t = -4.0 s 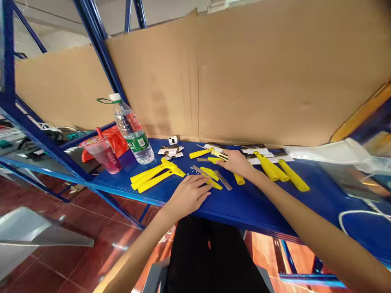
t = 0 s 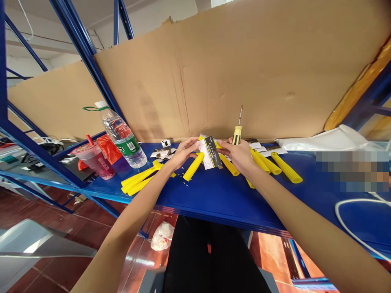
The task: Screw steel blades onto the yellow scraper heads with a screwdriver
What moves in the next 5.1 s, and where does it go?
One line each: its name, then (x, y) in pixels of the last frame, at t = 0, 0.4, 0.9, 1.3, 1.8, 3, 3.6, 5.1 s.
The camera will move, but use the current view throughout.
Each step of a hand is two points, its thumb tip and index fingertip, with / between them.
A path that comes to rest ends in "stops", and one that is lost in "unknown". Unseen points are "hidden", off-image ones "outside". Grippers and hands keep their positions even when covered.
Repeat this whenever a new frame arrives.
yellow and black screwdriver: (238, 130) (239, 130) (239, 130) (241, 131) (261, 133) (232, 133) (204, 161) (201, 160)
yellow T-shaped scraper: (196, 163) (198, 164) (199, 164) (208, 166) (222, 142) (193, 165) (171, 178) (173, 180)
black and white card sleeve: (210, 152) (211, 153) (213, 152) (216, 150) (201, 160) (172, 147) stops
left hand: (200, 144)/(202, 142) (202, 146)/(199, 151) (202, 147)/(204, 140) (202, 150)/(200, 152) (192, 151)/(189, 155) (204, 156)/(203, 148) (185, 177)/(178, 165) (183, 177)/(181, 168)
right hand: (215, 141)/(230, 143) (215, 140)/(231, 144) (216, 139)/(232, 143) (217, 140)/(232, 143) (236, 133)/(249, 138) (213, 138)/(225, 146) (203, 160)/(210, 165) (194, 158)/(204, 155)

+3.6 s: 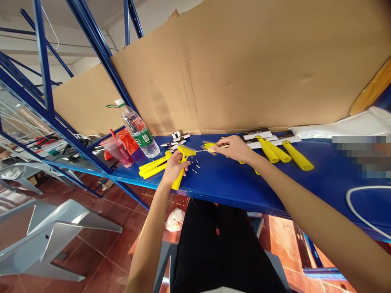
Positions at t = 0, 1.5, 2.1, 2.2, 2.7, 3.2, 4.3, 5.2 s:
yellow and black screwdriver: (212, 150) (208, 148) (193, 144) (194, 144) (192, 140) (205, 146) stops
left hand: (194, 164)/(188, 153) (192, 164)/(190, 157) (190, 161)/(185, 158) (190, 162)/(185, 160) (190, 160)/(185, 162) (193, 160)/(188, 164) (190, 157)/(189, 158) (190, 157)/(189, 161)
right hand: (211, 148)/(217, 153) (201, 146)/(212, 144) (191, 149)/(191, 140) (189, 145)/(192, 137) (184, 138)/(188, 133) (204, 141)/(210, 135) (206, 138)/(213, 132) (204, 140)/(210, 137)

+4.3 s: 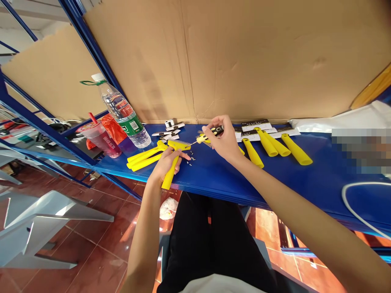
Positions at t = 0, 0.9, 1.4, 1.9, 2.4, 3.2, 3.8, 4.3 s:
left hand: (185, 149)/(183, 150) (184, 149)/(183, 153) (186, 147)/(183, 153) (185, 147)/(182, 149) (188, 149)/(186, 153) (191, 152)/(187, 150) stops
right hand: (203, 128)/(211, 121) (201, 130)/(208, 127) (201, 130)/(208, 128) (202, 129)/(209, 128) (207, 123)/(214, 125) (196, 133)/(205, 130) (195, 135)/(203, 135) (201, 134)/(204, 129)

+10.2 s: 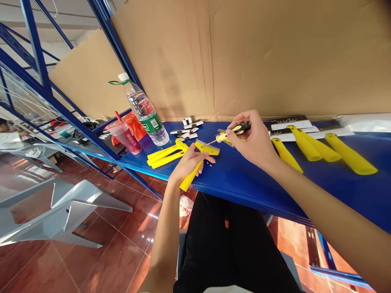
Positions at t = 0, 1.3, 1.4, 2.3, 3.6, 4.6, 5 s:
yellow and black screwdriver: (222, 137) (255, 117) (256, 117) (260, 114) (260, 116) (265, 111) (265, 111)
yellow T-shaped scraper: (197, 165) (209, 142) (211, 139) (224, 126) (225, 125) (228, 127) (228, 127)
left hand: (213, 153)/(204, 148) (229, 129)/(225, 133) (231, 127)/(225, 132) (227, 129)/(228, 125) (229, 127)/(231, 122) (232, 130)/(234, 124) (233, 129)/(233, 125)
right hand: (224, 131)/(234, 122) (230, 130)/(245, 127) (231, 130)/(247, 126) (235, 133)/(250, 126) (235, 124)/(241, 124) (237, 128)/(254, 123) (239, 130)/(255, 123)

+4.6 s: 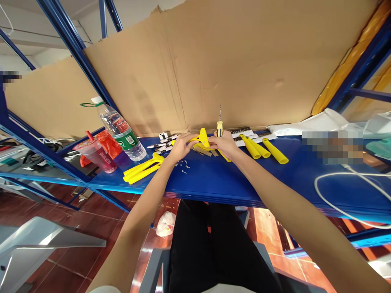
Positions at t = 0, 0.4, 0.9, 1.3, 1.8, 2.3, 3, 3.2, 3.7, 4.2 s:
yellow and black screwdriver: (220, 126) (220, 126) (219, 128) (213, 130) (208, 134) (209, 134) (212, 133) (212, 134) (210, 134) (217, 139)
yellow T-shaped scraper: (196, 139) (197, 140) (195, 140) (172, 144) (175, 148) (172, 146) (167, 146) (152, 147) (142, 158) (143, 161)
left hand: (199, 141)/(201, 136) (200, 141)/(201, 137) (199, 140)/(199, 137) (176, 144)/(179, 138) (172, 153)/(183, 146) (179, 146)/(175, 143) (176, 136)/(175, 135) (164, 136)/(160, 140) (153, 154)/(150, 153) (151, 160)/(150, 161)
right hand: (203, 140)/(215, 135) (205, 141)/(215, 135) (203, 142)/(215, 137) (200, 144)/(209, 141) (197, 148)/(205, 144) (196, 144)/(201, 144) (195, 145)/(207, 142) (194, 146)/(207, 142) (202, 147)/(205, 144) (218, 142)/(225, 139)

